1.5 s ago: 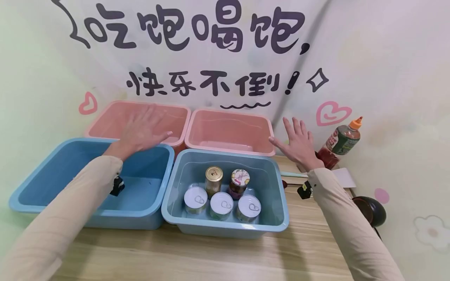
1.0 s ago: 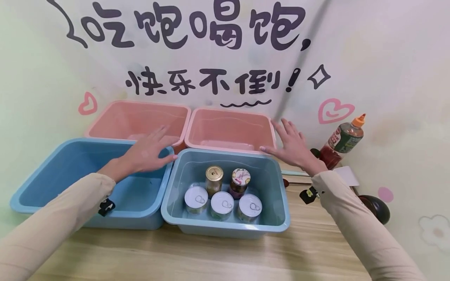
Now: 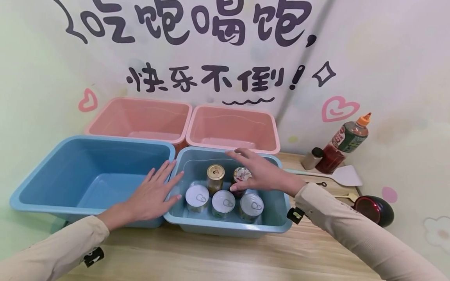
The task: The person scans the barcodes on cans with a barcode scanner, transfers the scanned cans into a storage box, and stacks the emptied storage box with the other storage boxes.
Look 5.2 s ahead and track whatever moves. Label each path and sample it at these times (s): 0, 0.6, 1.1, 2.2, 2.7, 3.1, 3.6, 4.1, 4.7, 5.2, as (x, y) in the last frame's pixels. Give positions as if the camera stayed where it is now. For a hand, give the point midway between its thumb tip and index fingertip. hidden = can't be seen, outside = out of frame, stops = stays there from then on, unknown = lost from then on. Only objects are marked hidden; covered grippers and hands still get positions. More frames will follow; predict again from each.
short pull-tab can with yellow label: (198, 199) (198, 199) (198, 199) (192, 202) (191, 203) (194, 202) (199, 194) (224, 179) (275, 173) (313, 182)
left hand: (182, 184) (181, 184) (182, 166) (167, 139) stops
right hand: (227, 170) (209, 191) (197, 201) (186, 202) (186, 205) (186, 203) (192, 193) (215, 175) (273, 169) (311, 179)

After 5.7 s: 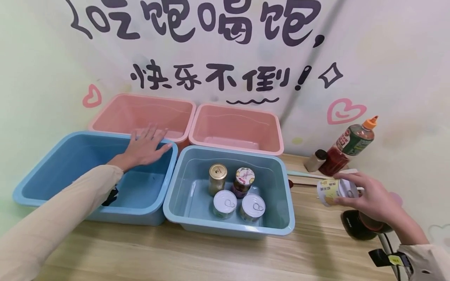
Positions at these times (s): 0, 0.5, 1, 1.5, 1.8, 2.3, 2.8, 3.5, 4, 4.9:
short pull-tab can with yellow label: (336, 192) (348, 204) (355, 209) (358, 214) (355, 206) (335, 178) (308, 160) (274, 136) (259, 136) (255, 142)
left hand: (168, 137) (159, 137) (181, 144) unknown
right hand: (333, 189) (345, 205) (352, 211) (354, 216) (352, 207) (331, 178) (303, 159) (270, 135) (255, 134) (250, 142)

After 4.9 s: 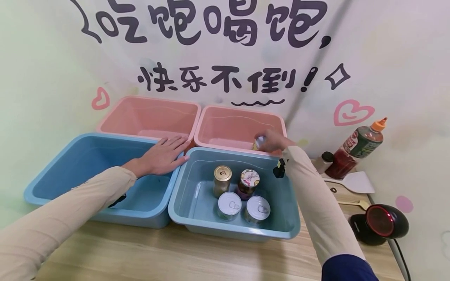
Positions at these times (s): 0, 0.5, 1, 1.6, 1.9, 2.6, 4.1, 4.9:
right hand: (255, 144) (254, 147) (252, 148) (253, 150) (252, 146) (248, 137) (228, 202) (223, 210)

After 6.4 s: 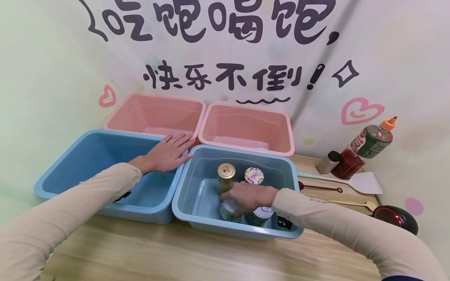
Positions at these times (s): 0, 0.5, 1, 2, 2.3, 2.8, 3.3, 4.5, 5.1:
short pull-tab can with green label: (231, 208) (241, 195) (273, 179) (346, 200) (354, 208) (355, 204) (338, 171) (273, 134) (251, 134)
right hand: (225, 209) (238, 196) (270, 183) (343, 202) (351, 210) (351, 205) (336, 173) (271, 134) (250, 133)

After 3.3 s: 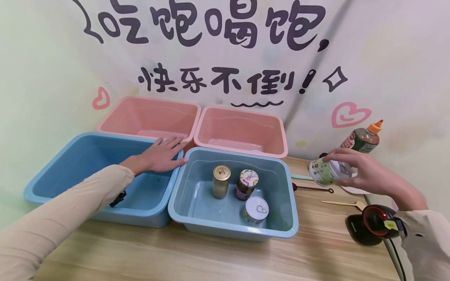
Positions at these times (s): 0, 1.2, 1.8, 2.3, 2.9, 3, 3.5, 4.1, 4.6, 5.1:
short pull-tab can with green label: (329, 171) (267, 136) (246, 136) (237, 141) (238, 144) (238, 144) (238, 145) (235, 147) stops
right hand: (328, 173) (266, 136) (245, 135) (235, 143) (235, 146) (235, 146) (235, 148) (238, 150) (236, 145) (240, 141)

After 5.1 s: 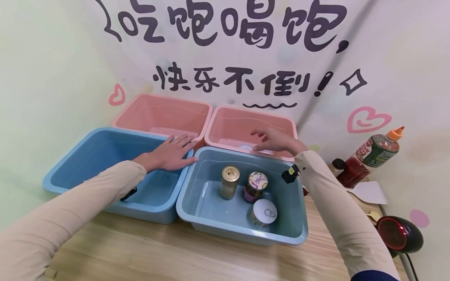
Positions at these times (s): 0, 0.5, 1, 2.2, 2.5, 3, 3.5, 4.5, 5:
short pull-tab can with yellow-orange label: (263, 214) (263, 214) (263, 214) (263, 214) (264, 216) (263, 217) (264, 216) (259, 212) (271, 195)
right hand: (251, 142) (256, 156) (253, 187) (250, 218) (250, 218) (255, 221) (255, 224) (251, 217) (266, 198)

